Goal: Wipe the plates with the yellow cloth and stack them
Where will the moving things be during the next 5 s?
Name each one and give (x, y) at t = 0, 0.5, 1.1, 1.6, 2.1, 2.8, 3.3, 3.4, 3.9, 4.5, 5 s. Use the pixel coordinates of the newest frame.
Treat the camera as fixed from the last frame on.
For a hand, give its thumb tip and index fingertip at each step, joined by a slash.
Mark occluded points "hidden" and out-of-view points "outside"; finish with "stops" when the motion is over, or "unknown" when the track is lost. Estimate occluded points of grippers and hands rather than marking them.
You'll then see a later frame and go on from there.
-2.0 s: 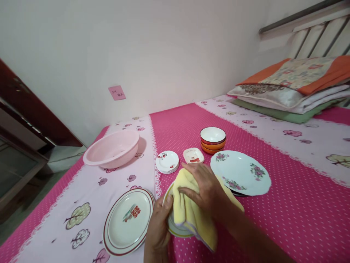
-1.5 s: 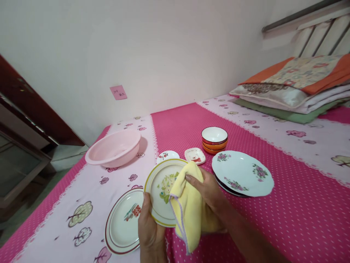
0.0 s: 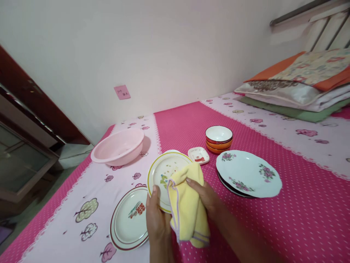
yellow cloth: (189, 203) (189, 199) (201, 193) (201, 187) (191, 193) (191, 194) (194, 190) (188, 195) (192, 195) (209, 197) (212, 202)
yellow-rimmed floral plate: (168, 182) (169, 187) (181, 167) (181, 197) (168, 186) (171, 178) (173, 177) (170, 174) (154, 172) (150, 174) (174, 171)
left hand: (157, 185)/(158, 178) (159, 186)/(161, 178) (164, 188)/(174, 180) (174, 188)/(177, 179) (151, 189)/(154, 177) (162, 185)/(161, 183) (163, 186)/(161, 182) (162, 185)/(159, 180) (148, 186)/(146, 187) (145, 188)/(142, 190) (167, 183)/(163, 183)
right hand: (185, 180)/(180, 176) (189, 177)/(194, 161) (179, 201)/(164, 184) (192, 179)/(185, 163) (190, 172)/(190, 164) (190, 175)/(187, 173) (193, 172)/(187, 171) (187, 178)/(183, 176) (187, 186)/(189, 170) (173, 219)/(170, 197) (195, 196)/(192, 192)

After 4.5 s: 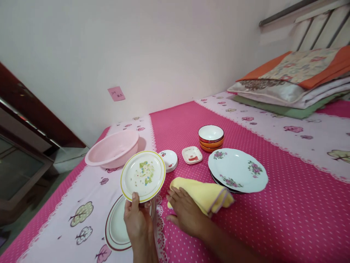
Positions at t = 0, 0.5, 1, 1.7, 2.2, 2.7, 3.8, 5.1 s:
yellow cloth: (201, 195) (203, 200) (218, 198) (218, 198) (218, 198) (218, 198) (218, 198) (197, 201)
yellow-rimmed floral plate: (143, 176) (167, 172) (203, 165) (234, 163) (234, 165) (233, 163) (236, 167) (236, 167)
left hand: (139, 190)/(136, 192) (160, 184)/(156, 184) (193, 173)/(189, 178) (222, 165)/(223, 179) (219, 170)/(216, 179) (217, 167)/(218, 178) unknown
right hand: (167, 218)/(165, 197) (187, 195)/(185, 191) (226, 160)/(220, 156) (256, 161)/(249, 157) (255, 163)/(250, 158) (255, 161)/(249, 156) (212, 169)/(207, 166) (188, 223)/(186, 196)

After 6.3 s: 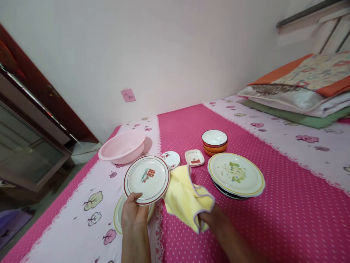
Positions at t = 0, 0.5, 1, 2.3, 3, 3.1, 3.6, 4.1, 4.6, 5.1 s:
yellow cloth: (186, 197) (184, 185) (187, 186) (184, 187) (190, 199) (186, 198) (182, 200) (192, 197) (182, 196) (188, 190)
red-rimmed plate with red emblem: (147, 180) (163, 182) hidden (182, 215) (171, 197) (167, 193) (167, 178) (173, 205) (165, 177) (170, 185)
left hand: (143, 192)/(138, 178) (163, 186)/(163, 181) (165, 183)/(171, 176) (180, 190)/(184, 182) (154, 181)/(161, 182) (149, 179)/(156, 180) (156, 183)/(156, 181) (167, 188)/(168, 184) (154, 180)/(154, 178) (155, 177)/(163, 172)
right hand: (191, 205)/(185, 193) (191, 181)/(183, 180) (176, 199)/(168, 184) (184, 187)/(183, 169) (186, 179)/(186, 171) (185, 179)/(184, 175) (184, 183)/(179, 179) (190, 186)/(185, 181) (185, 181)/(181, 181) (189, 177)/(193, 165)

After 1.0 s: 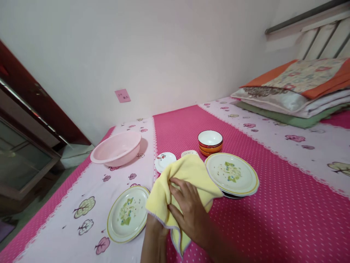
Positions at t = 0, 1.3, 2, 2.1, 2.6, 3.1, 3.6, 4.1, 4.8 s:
yellow cloth: (185, 188) (181, 190) (188, 201) (184, 201) (179, 203) (190, 199) (180, 198) (186, 192) (173, 199)
red-rimmed plate with red emblem: hidden (179, 219) (168, 200) (164, 196) (164, 181) (171, 208) (162, 179) (166, 187) (171, 171)
left hand: (162, 186)/(168, 178) (177, 193)/(182, 184) (150, 185)/(157, 185) (146, 182)/(152, 183) (153, 186)/(153, 184) (164, 191)/(165, 187) (151, 183)/(151, 181) (151, 180)/(159, 175) (151, 180)/(159, 189)
right hand: (173, 202)/(165, 186) (182, 189)/(180, 171) (183, 181)/(183, 173) (182, 181)/(181, 176) (181, 185)/(176, 181) (188, 188)/(182, 182) (182, 183)/(178, 183) (187, 179)/(190, 166) (172, 200)/(165, 194)

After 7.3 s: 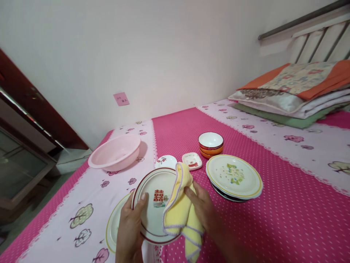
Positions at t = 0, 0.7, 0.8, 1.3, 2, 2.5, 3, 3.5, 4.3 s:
yellow cloth: (183, 208) (175, 211) (177, 208) (185, 199) (194, 208) (184, 206) (202, 208) (201, 218) (184, 206)
red-rimmed plate with red emblem: (159, 204) (163, 183) (166, 180) (160, 180) (183, 178) (158, 192) (173, 211) (180, 228) (172, 181)
left hand: (150, 192)/(147, 186) (143, 187)/(148, 189) (145, 186)/(149, 193) (144, 186)/(150, 183) (164, 187)/(171, 196) (132, 190)/(147, 193) (151, 190)/(150, 187) (166, 194)/(170, 191) (163, 187)/(161, 191)
right hand: (184, 186)/(180, 182) (176, 198)/(172, 194) (179, 194)/(176, 189) (186, 184)/(189, 175) (182, 205)/(171, 201) (175, 210)/(172, 215) (196, 179)/(189, 177) (190, 191)/(184, 183) (182, 189)/(180, 190)

